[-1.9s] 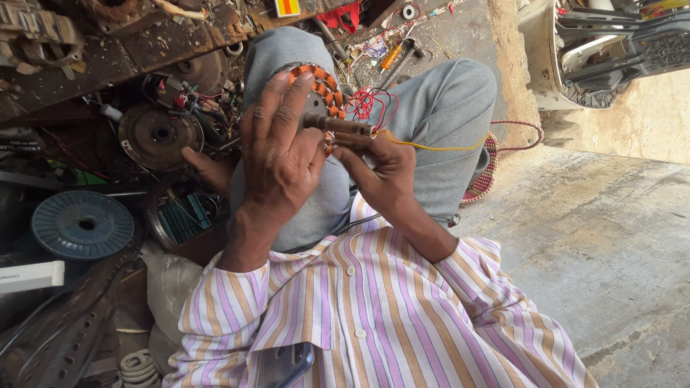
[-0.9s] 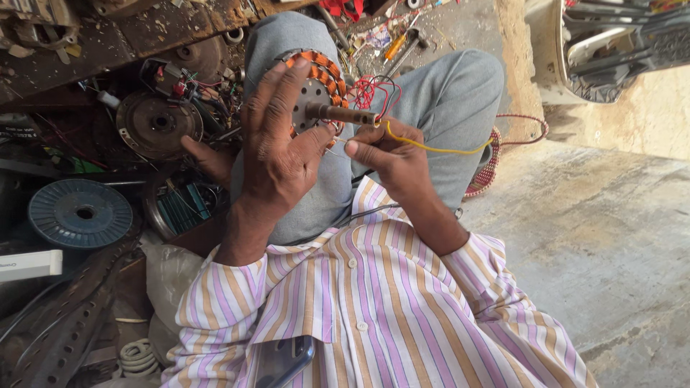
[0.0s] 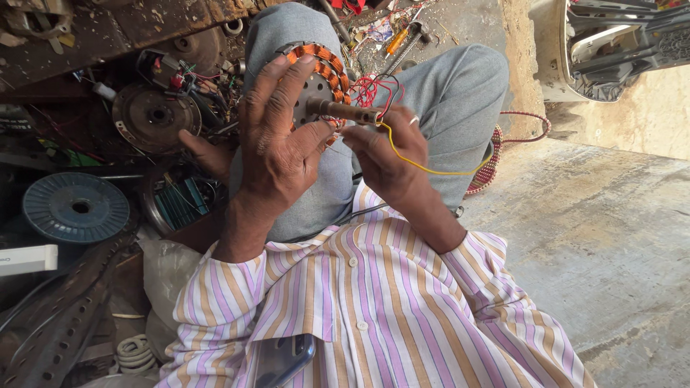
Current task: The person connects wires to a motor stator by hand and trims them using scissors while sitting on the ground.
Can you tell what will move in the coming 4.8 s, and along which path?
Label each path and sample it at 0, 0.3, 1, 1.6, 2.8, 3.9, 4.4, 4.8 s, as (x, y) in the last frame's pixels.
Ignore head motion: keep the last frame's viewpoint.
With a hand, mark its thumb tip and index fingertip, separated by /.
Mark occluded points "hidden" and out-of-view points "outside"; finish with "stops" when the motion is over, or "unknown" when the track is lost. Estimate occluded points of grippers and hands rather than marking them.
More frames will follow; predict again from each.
left hand: (332, 132)/(334, 127) (336, 140)/(343, 131) (324, 124)/(316, 124) (333, 120)/(328, 118) (332, 124)/(330, 124) stops
right hand: (348, 142)/(346, 127) (338, 145)/(346, 139) (338, 140)/(341, 122) (349, 136)/(357, 129) (355, 134)/(359, 132) (345, 125)/(341, 115) (348, 133)/(342, 119) (350, 122)/(343, 136)

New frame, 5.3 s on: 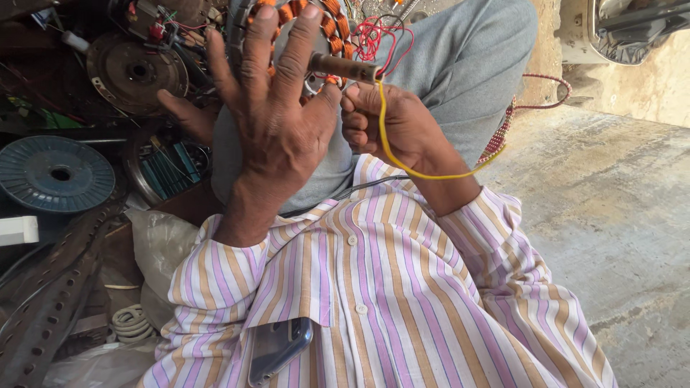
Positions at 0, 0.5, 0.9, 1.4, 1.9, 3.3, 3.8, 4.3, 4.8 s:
copper-wound motor stator with shaft and wires: (302, 45) (299, 47) (293, 48) (290, 44) (286, 43) (281, 46) (340, 82) (398, 154) (403, 151)
left hand: (326, 96)/(325, 100) (326, 93)/(323, 96) (323, 97)/(324, 94) (325, 95)/(325, 96) (326, 92)/(322, 95) (323, 98)/(317, 88) (389, 112)/(380, 89) (397, 146)/(394, 130) (401, 173)/(396, 166)
right hand: (350, 111)/(354, 101) (354, 103)/(359, 101) (348, 97)/(357, 81) (349, 102)/(362, 77) (364, 80)/(362, 94) (341, 97)/(346, 90) (395, 151)/(389, 136) (413, 178)/(412, 169) (412, 173)/(416, 165)

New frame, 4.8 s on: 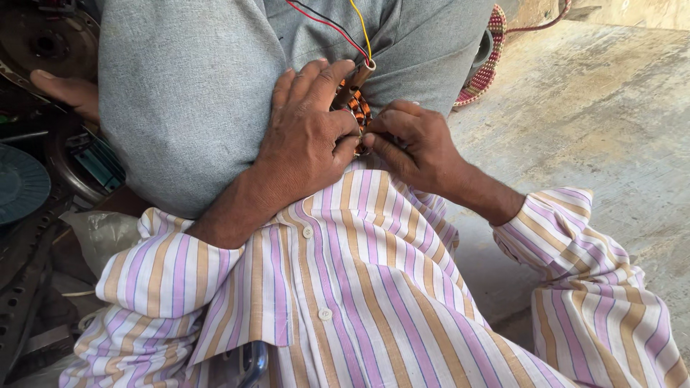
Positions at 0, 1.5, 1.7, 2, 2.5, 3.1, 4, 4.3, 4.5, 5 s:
copper-wound motor stator with shaft and wires: (347, 121) (346, 133) (328, 129) (328, 129) (328, 129) (338, 99) (352, 108) (352, 109) (351, 108) (346, 105)
orange-handled scissors: hidden hidden hidden hidden hidden (517, 46) (406, 175) (393, 168) (388, 164) (381, 168)
left hand: (356, 145)/(349, 137) (355, 153)/(349, 144) (321, 84)/(311, 48) outside unknown
right hand: (368, 143)/(372, 133) (367, 133)/(380, 141) (382, 123)/(388, 125) (424, 85)/(424, 69) (450, 68)/(450, 38) (538, 11)/outside (432, 194)/(379, 182) (415, 177)/(369, 171) (411, 171)/(364, 166) (392, 182)/(356, 171)

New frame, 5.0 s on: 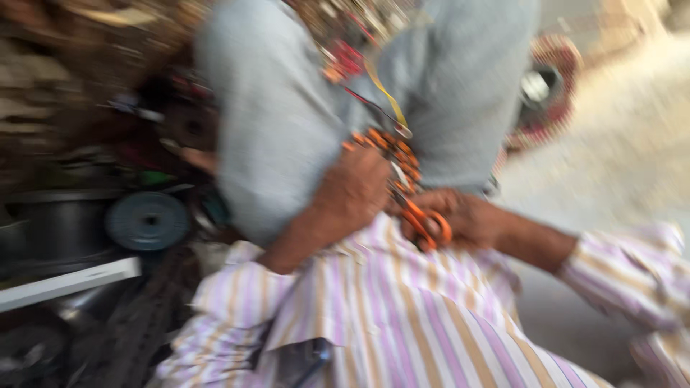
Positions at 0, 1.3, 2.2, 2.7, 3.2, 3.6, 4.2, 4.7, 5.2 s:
copper-wound motor stator with shaft and wires: (385, 164) (372, 179) (374, 184) (374, 189) (375, 166) (375, 166) (380, 169) (377, 160) (377, 159)
orange-handled scissors: (417, 217) (411, 228) (405, 228) (419, 241) (482, 115) (477, 118) (481, 108) stops
left hand: (385, 185)/(380, 182) (381, 193)/(376, 183) (379, 197)/(374, 190) (366, 196)/(362, 191) outside (279, 164)/(273, 164) (361, 174)/(369, 169) (384, 184)/(377, 187) (375, 169)/(382, 167)
right hand: (426, 230)/(397, 218) (423, 225)/(396, 219) (418, 222)/(390, 222) (435, 243)/(401, 232) (485, 136)/(497, 107) (491, 134)/(497, 120) (414, 196)/(392, 179) (404, 185)/(404, 172) (397, 178)/(408, 176)

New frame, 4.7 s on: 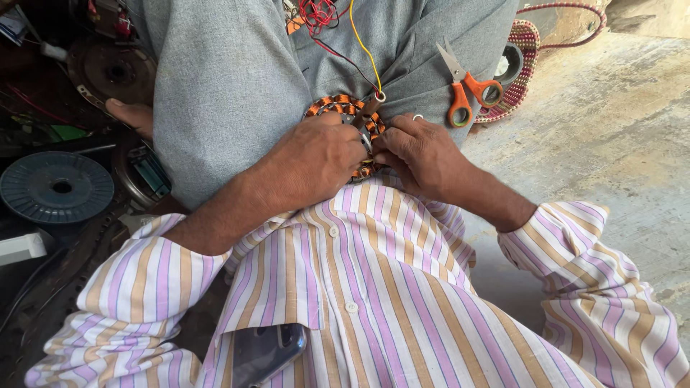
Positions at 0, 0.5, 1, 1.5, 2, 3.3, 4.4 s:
left hand: (356, 162)/(347, 165) (348, 145)/(356, 144) (347, 145)/(358, 145) (349, 140)/(356, 140) (352, 140)/(358, 144) (353, 142)/(357, 143) (349, 136)/(359, 109)
right hand: (377, 165)/(379, 150) (371, 157)/(382, 155) (377, 170)/(363, 153) (377, 169)/(362, 154) (367, 162)/(365, 156) (372, 156)/(371, 155) (357, 141)/(358, 137)

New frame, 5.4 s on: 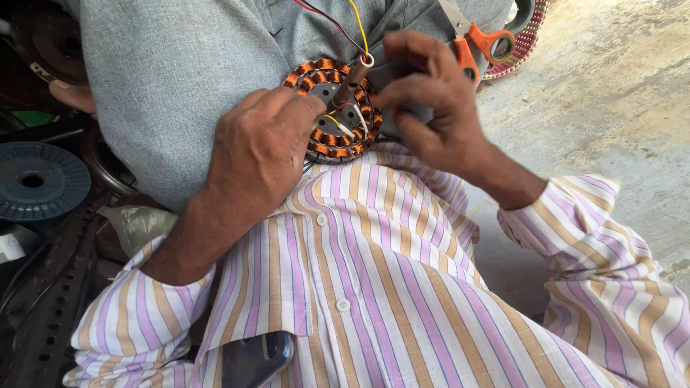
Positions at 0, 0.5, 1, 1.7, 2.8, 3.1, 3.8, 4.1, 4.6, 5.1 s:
copper-wound motor stator with shaft and wires: (333, 110) (330, 111) (305, 115) (303, 152) (320, 110) (309, 107) (307, 113) (304, 114) (305, 115) (313, 114)
left hand: (303, 118)/(313, 105) (333, 131)/(327, 109) (342, 142)/(334, 123) unknown
right hand: (402, 111)/(374, 105) (352, 131)/(353, 110) (341, 155)/(340, 129) (346, 168)/(345, 163) (375, 127)/(360, 116) (333, 146)/(322, 123) (352, 121)/(358, 115) (338, 124)/(335, 108) (337, 119)/(335, 102) (364, 98)/(365, 84)

